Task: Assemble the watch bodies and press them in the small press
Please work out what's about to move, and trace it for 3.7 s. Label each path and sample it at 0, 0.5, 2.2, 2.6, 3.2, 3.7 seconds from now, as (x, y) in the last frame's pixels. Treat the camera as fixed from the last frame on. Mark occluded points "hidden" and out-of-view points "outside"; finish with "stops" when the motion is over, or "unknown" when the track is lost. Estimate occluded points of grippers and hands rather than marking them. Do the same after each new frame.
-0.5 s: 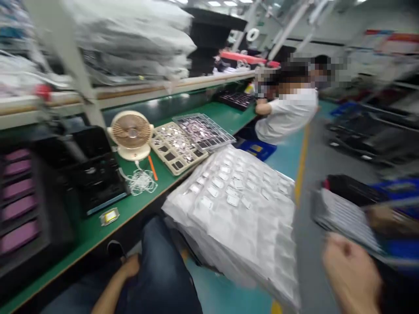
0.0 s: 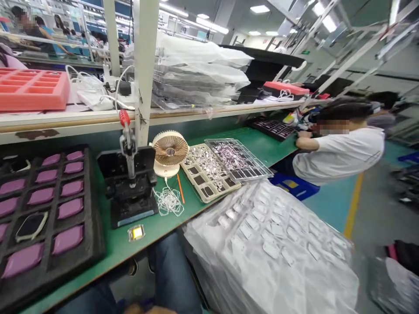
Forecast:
watch body with yellow and white insert: (136, 233) (136, 233) (143, 293) (142, 288) (146, 277) (143, 291)

